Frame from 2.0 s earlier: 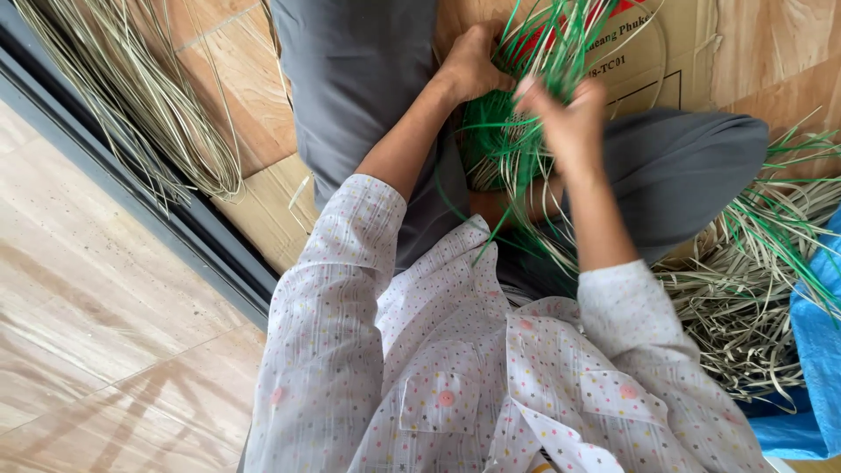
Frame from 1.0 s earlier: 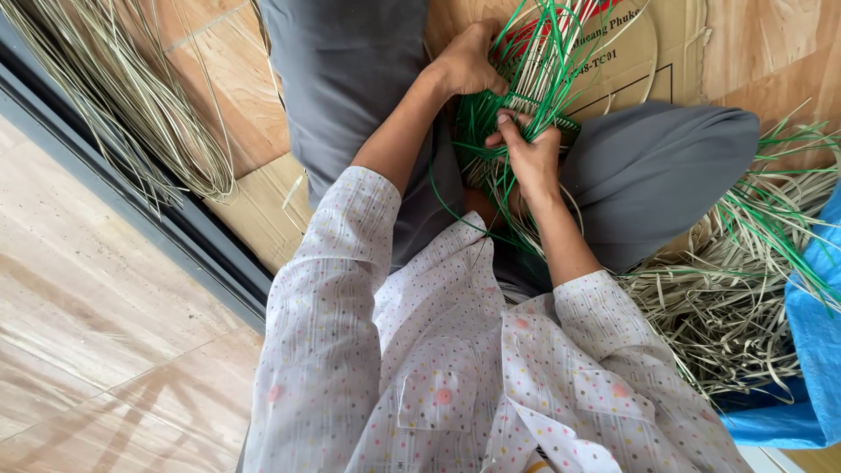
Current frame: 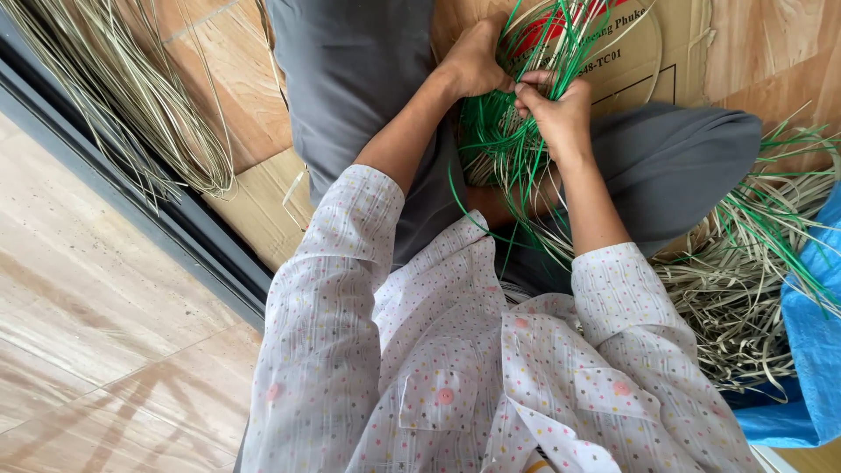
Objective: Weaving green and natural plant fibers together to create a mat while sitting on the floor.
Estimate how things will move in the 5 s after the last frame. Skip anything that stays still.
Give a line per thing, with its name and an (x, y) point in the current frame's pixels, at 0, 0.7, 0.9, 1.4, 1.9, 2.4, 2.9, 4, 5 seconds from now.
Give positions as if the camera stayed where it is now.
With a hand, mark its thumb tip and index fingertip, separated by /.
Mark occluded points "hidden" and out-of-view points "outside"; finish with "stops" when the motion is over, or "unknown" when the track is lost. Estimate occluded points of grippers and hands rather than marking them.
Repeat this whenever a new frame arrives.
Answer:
left hand: (513, 90)/(516, 36) (510, 83)/(508, 35) (513, 91)/(504, 51) (511, 90)/(507, 55) (506, 94)/(510, 55) (512, 100)/(528, 44) (518, 88)/(525, 40) (508, 92)/(519, 44) (513, 95)/(523, 50)
right hand: (519, 85)/(521, 84) (516, 105)/(512, 110) (511, 119)/(504, 117) (508, 117)/(502, 116) (506, 114)/(511, 124) (548, 65)/(538, 69) (526, 72)/(541, 78) (516, 111)/(512, 109) (543, 57)/(540, 61)

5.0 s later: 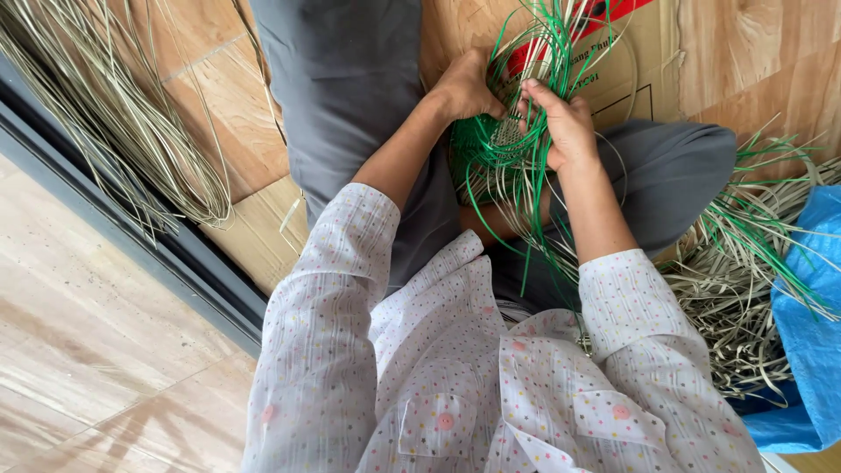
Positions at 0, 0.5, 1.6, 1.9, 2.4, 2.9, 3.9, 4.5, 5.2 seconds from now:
left hand: (501, 119)/(508, 77) (504, 118)/(515, 73) (505, 119)/(507, 74) (503, 121)/(508, 81) (507, 118)/(503, 86) (510, 114)/(509, 77) (506, 121)/(511, 70) (501, 98)/(507, 89) (501, 116)/(504, 114)
right hand: (526, 83)/(525, 87) (513, 111)/(514, 110) (504, 137)/(501, 138) (500, 142)/(502, 148) (521, 107)/(523, 110) (519, 108)/(526, 110) (500, 139)/(499, 145) (519, 118)/(522, 128) (518, 122)/(520, 118)

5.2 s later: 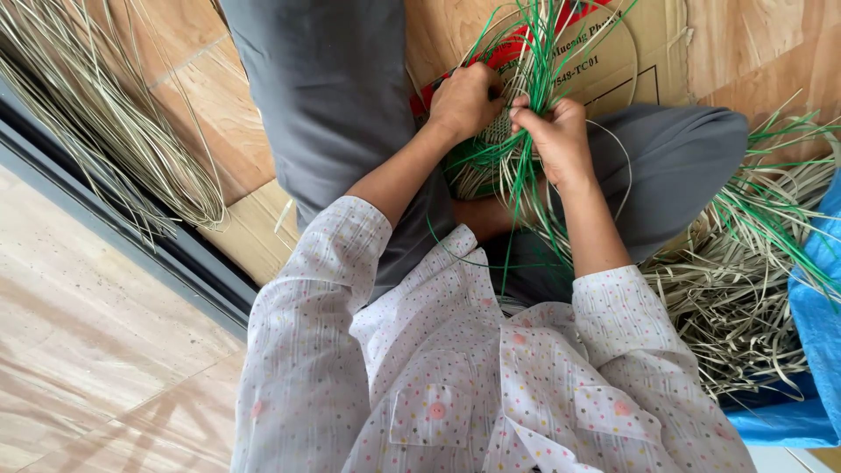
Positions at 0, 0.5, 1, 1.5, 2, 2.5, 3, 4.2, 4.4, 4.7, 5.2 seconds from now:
left hand: (497, 103)/(500, 101) (497, 98)/(494, 107) (498, 103)/(493, 103) (498, 98)/(493, 90) (502, 110)/(495, 91) (492, 111)/(496, 89) (494, 102)/(501, 82) stops
right hand: (513, 109)/(515, 105) (513, 91)/(517, 94) (502, 129)/(503, 127) (504, 137)/(497, 133) (507, 134)/(499, 133) (505, 129)/(500, 130) (505, 130)/(503, 134) (513, 107)/(512, 105) (514, 96)/(516, 97) (507, 120)/(504, 125) (514, 120)/(516, 120)

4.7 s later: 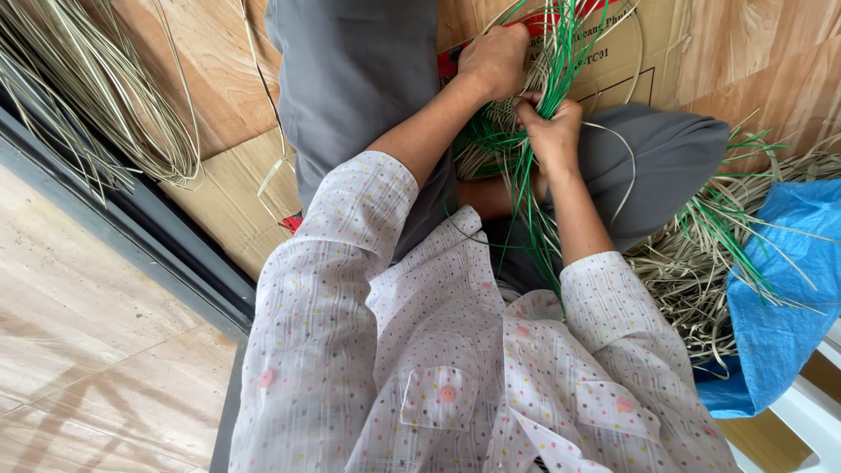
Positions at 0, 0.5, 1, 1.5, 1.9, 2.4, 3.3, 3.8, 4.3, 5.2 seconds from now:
left hand: (511, 79)/(514, 60) (516, 92)/(515, 55) (502, 70)/(517, 54) (503, 83)/(516, 79) (499, 81)/(510, 61) (507, 99)/(514, 63) (505, 73)/(519, 66) (522, 81)/(524, 60) (519, 77)/(518, 60) (519, 81)/(530, 71)
right hand: (518, 98)/(516, 102) (533, 97)/(535, 97) (544, 129)/(537, 127) (531, 78)/(533, 72) (541, 75)/(541, 77) (529, 105)/(528, 103) (513, 118)/(522, 128) (547, 81)/(543, 76) (520, 98)/(523, 100) (528, 105)/(522, 99)

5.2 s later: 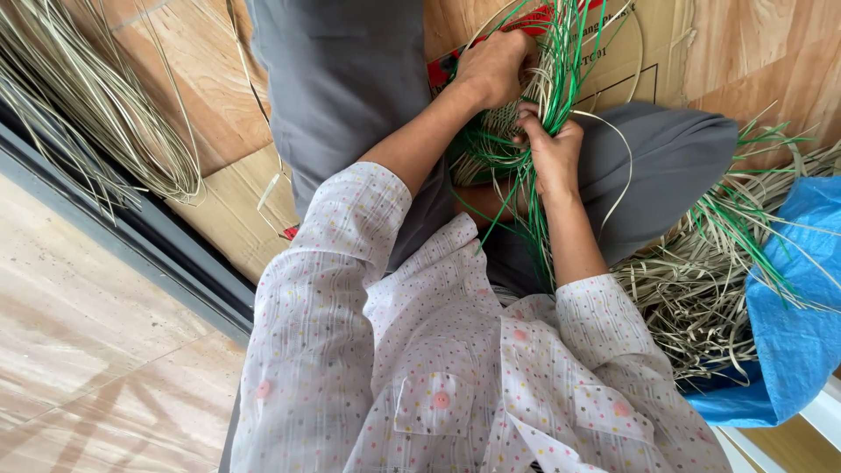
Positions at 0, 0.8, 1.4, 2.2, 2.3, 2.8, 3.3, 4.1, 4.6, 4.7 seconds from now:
left hand: (516, 89)/(526, 78) (516, 96)/(517, 67) (520, 85)/(516, 65) (526, 116)/(522, 76) (519, 117)/(522, 74) (515, 96)/(524, 74) (525, 98)/(523, 69) (527, 93)/(524, 69) (522, 101)/(524, 72) (523, 102)/(525, 77)
right hand: (525, 112)/(519, 107) (549, 70)/(556, 73) (533, 84)/(537, 90) (526, 113)/(524, 107) (518, 115)/(517, 111) (549, 79)/(547, 85) (537, 96)/(532, 89) (535, 86)/(542, 86) (516, 118)/(525, 116) (533, 114)/(538, 113)

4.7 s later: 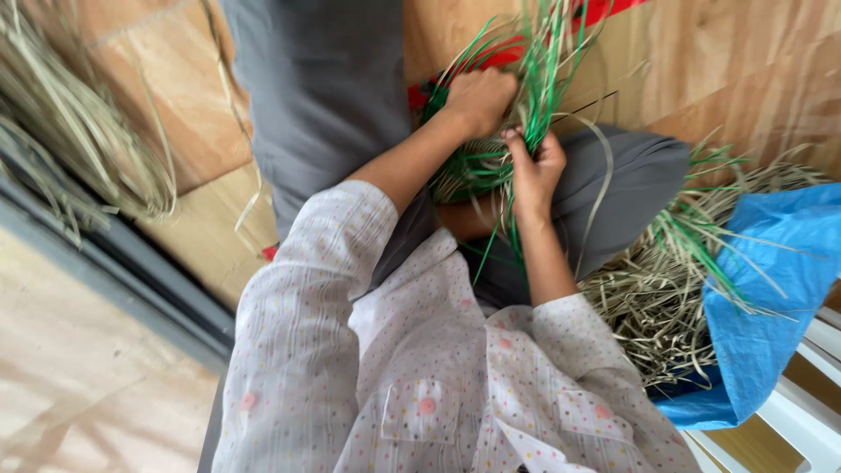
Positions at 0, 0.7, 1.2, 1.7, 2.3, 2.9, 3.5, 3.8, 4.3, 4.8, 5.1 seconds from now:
left hand: (499, 123)/(500, 99) (502, 123)/(499, 92) (495, 110)/(498, 95) (498, 117)/(500, 98) (497, 117)/(497, 100) (492, 121)/(499, 99) (499, 131)/(496, 102) (504, 140)/(496, 104) (508, 140)/(499, 102) (502, 116)/(497, 98) (496, 127)/(497, 101)
right hand: (510, 134)/(514, 133) (505, 126)/(505, 128) (522, 102)/(524, 111) (506, 113)/(509, 112) (499, 147)/(499, 143) (533, 111)/(547, 117) (511, 135)/(505, 141) (512, 131)/(501, 136) (515, 138)/(505, 138) (513, 136)/(517, 151) (500, 130)/(504, 137)

